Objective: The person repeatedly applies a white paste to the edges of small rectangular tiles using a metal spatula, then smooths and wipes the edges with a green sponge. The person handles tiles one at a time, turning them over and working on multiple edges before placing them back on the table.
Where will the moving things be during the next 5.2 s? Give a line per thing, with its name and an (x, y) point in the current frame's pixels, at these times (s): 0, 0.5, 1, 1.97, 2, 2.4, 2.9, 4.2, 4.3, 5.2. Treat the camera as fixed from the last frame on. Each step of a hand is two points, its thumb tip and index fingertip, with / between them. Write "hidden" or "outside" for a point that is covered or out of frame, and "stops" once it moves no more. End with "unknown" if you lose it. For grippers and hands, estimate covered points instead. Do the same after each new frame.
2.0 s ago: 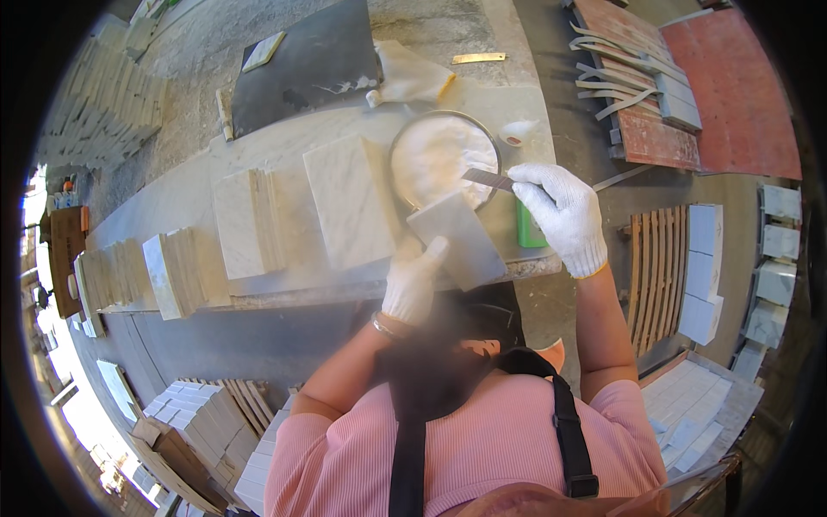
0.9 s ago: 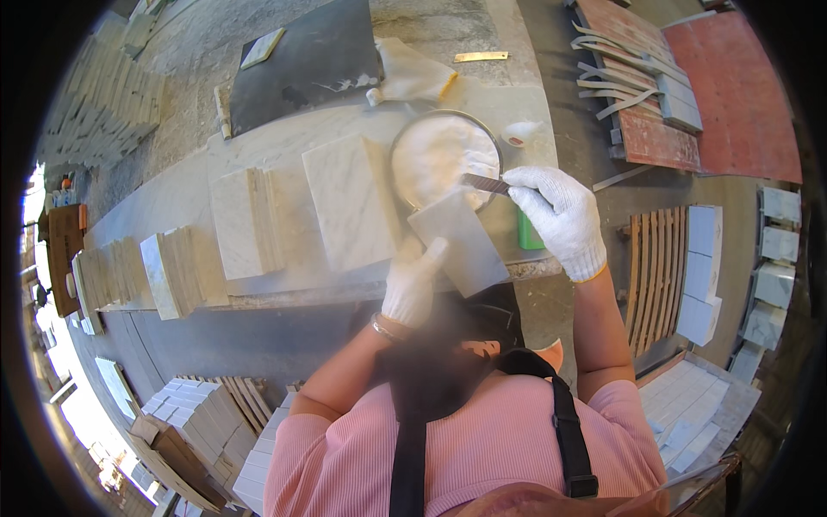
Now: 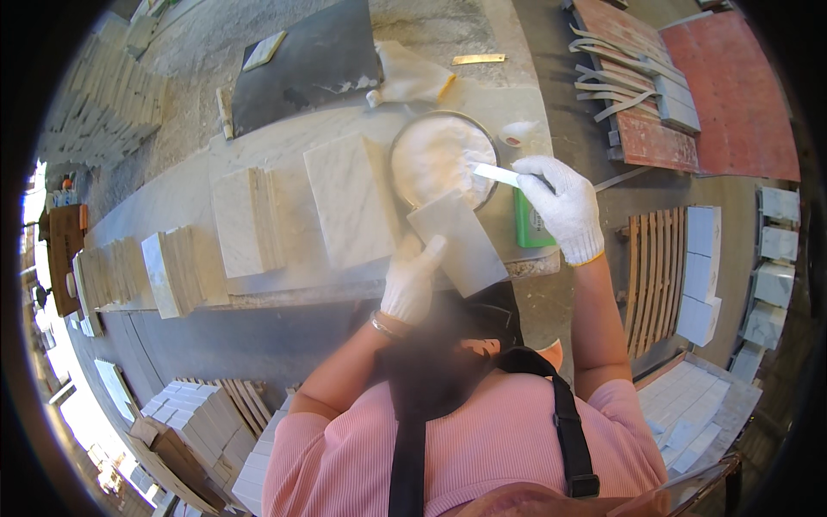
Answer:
small white glue bottle: (517, 133) (517, 133) (539, 172) (510, 200) (510, 200) (510, 200) (510, 200) (509, 126) stops
right hand: (523, 179)/(518, 167) (533, 151)/(548, 132) (532, 194)/(532, 160) (508, 215)/(496, 180) (508, 215)/(496, 180) (507, 213)/(496, 181) (508, 212)/(495, 179) (501, 189)/(498, 174) (503, 186)/(503, 168) (518, 186)/(509, 169)

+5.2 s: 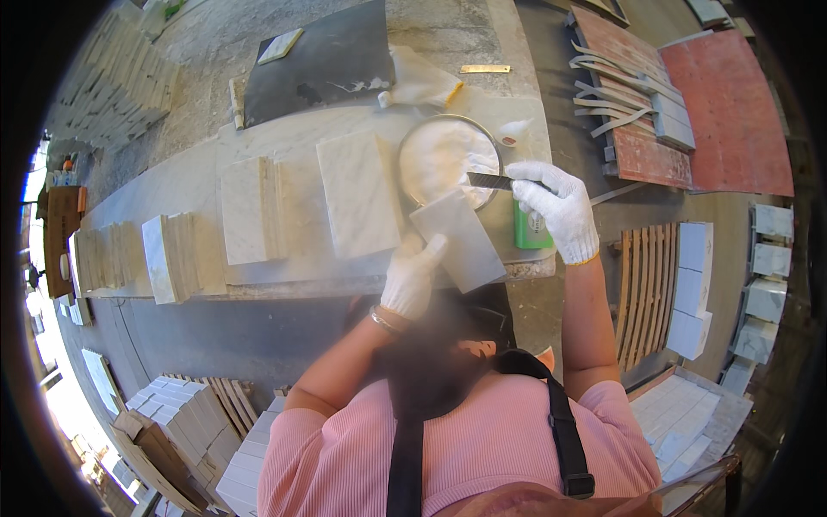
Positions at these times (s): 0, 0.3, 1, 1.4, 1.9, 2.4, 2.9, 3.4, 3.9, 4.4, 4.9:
small white marble tile: (457, 240) (458, 241) (479, 239) (479, 228) (375, 198) (392, 164) (375, 207) stops
flat metal spatula blade: (492, 182) (492, 183) (528, 170) (545, 183) (511, 200) (504, 189) (434, 187) (426, 191) (425, 183) (408, 205) (403, 207)
left hand: (441, 235)/(443, 224) (442, 238)/(442, 223) (452, 226)/(467, 209) (453, 205)/(481, 197) (384, 177)/(388, 154) (415, 215)/(386, 166) (380, 247)/(362, 183) unknown
right hand: (518, 189)/(510, 174) (520, 189)/(514, 174) (547, 193)/(550, 168) (559, 211)/(566, 187) (529, 217)/(524, 205) (523, 208)/(517, 198) (463, 199)/(456, 179) (457, 207)/(447, 186) (455, 194)/(446, 175) (440, 210)/(430, 194) (434, 217)/(425, 198)

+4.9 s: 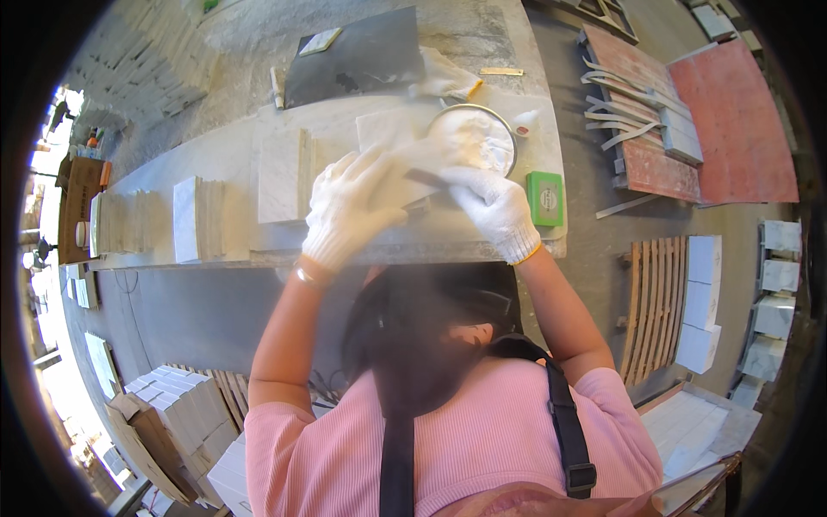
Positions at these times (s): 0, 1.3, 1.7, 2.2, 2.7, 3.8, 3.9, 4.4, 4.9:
small white marble tile: (407, 178) (407, 196) (410, 197) (417, 199) (417, 199) (416, 199) stops
flat metal spatula blade: (429, 180) (506, 171) stops
green sponge block: (545, 199) (551, 218) (462, 207) (461, 220) (462, 206) (463, 204) (460, 217) (464, 198) (453, 209)
left hand: (399, 218)/(386, 157) (397, 228)/(416, 176) (407, 225)/(421, 174) (412, 224)/(428, 174) stops
right hand: (456, 191)/(448, 174) (545, 229)/(567, 199) (453, 228)/(478, 177) (459, 240)/(482, 183) (462, 236)/(484, 177) (456, 225)/(481, 170) (452, 237)/(474, 184) (456, 229)/(485, 172) (451, 240)/(474, 176)

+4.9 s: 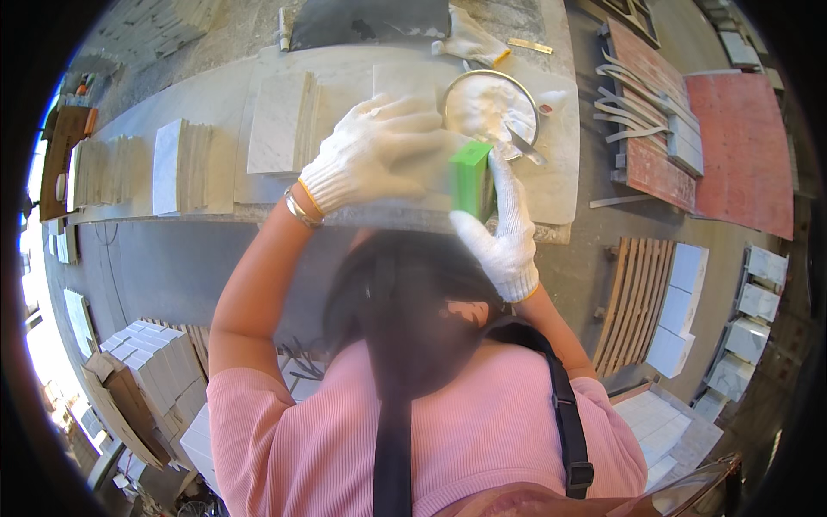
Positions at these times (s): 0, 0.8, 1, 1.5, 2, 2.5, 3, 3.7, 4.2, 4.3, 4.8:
small white marble tile: (420, 162) (423, 157) (422, 154) (419, 152) (417, 152) (434, 169) (487, 199) (488, 193) (490, 188) stops
flat metal spatula blade: (525, 147) (525, 147) (525, 147) (525, 147) (525, 147) (525, 147) (537, 140) (494, 179) (487, 153) (489, 178) (487, 142)
green sponge block: (470, 180) (574, 187) (568, 177) (592, 192) stops
left hand: (415, 191)/(445, 136) (412, 192)/(437, 137) (411, 192)/(435, 135) (410, 191)/(434, 134) (406, 188)/(432, 131) (422, 198)/(434, 92) (494, 230)/(490, 145) (492, 208)/(491, 141) (494, 205)/(492, 150) (497, 201)/(506, 154) (498, 205)/(493, 159)
right hand: (459, 211)/(495, 148) (546, 207)/(587, 168) (547, 186)/(576, 166) (466, 196)/(448, 166) (465, 213)/(468, 171) (551, 157)/(565, 131) (557, 163)/(554, 145) (531, 200)/(524, 178) (519, 173)/(513, 151) (525, 196)/(516, 174) (520, 156)/(509, 135)

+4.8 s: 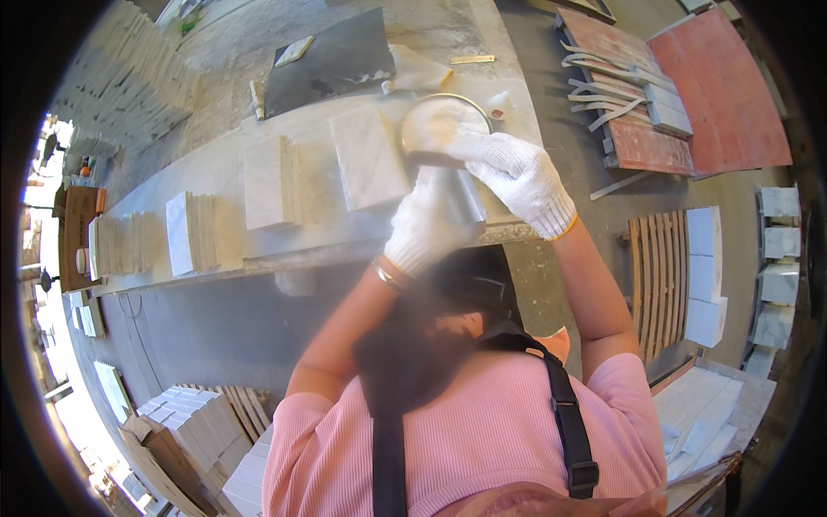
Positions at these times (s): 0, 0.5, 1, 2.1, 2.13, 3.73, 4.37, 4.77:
flat metal spatula blade: (437, 159) (438, 148) (455, 208) (468, 192) (468, 192) (461, 206) (460, 198) (477, 186)
left hand: (473, 215)/(458, 173) (475, 206)/(456, 162) (479, 208)/(463, 171) (468, 218)/(446, 170) (468, 218)/(448, 173) (468, 211)/(468, 191) (459, 219)/(466, 192) (458, 224)/(462, 182)
right hand: (472, 163)/(453, 147) (477, 154)/(462, 137) (493, 208)/(476, 192) (505, 209)/(492, 186) (506, 206)/(492, 185) (494, 193)/(473, 184) (498, 205)/(482, 187) (512, 199)/(497, 176)

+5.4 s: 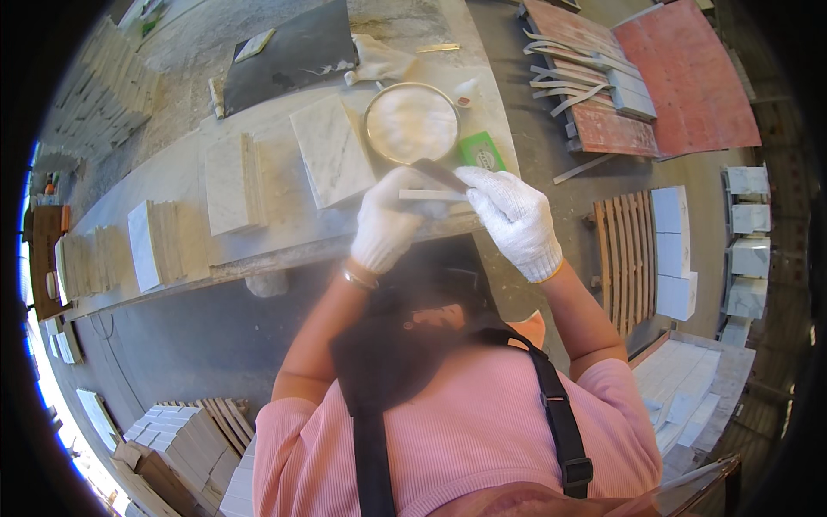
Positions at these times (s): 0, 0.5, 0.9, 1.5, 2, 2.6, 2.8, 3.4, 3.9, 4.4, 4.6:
small white marble tile: (434, 196) (435, 199) (428, 202) (435, 200) (432, 201) (397, 226) (386, 230) (361, 228) (365, 249) (399, 277) (400, 279)
flat metal spatula blade: (442, 174) (466, 168) (426, 187) (460, 174) (450, 176) (493, 148) (474, 144) (445, 143) hidden hidden hidden
left hand: (429, 214)/(433, 187) (423, 219)/(432, 191) (421, 220)/(430, 193) (437, 218)/(433, 190) (437, 211)/(429, 193) (390, 182)/(389, 166) (376, 185)/(376, 171) (349, 187)/(347, 173) (363, 215)/(364, 199) (397, 242)/(402, 228) (395, 235)/(402, 227)
right hand: (474, 196)/(462, 174) (490, 200)/(486, 167) (455, 211)/(449, 184) (485, 202)/(480, 173) (466, 203)/(463, 177) (503, 183)/(506, 149) (492, 172)/(494, 144) (459, 150)/(452, 135) (413, 195)/(427, 141) (469, 196)/(485, 160) (443, 236)/(451, 190)

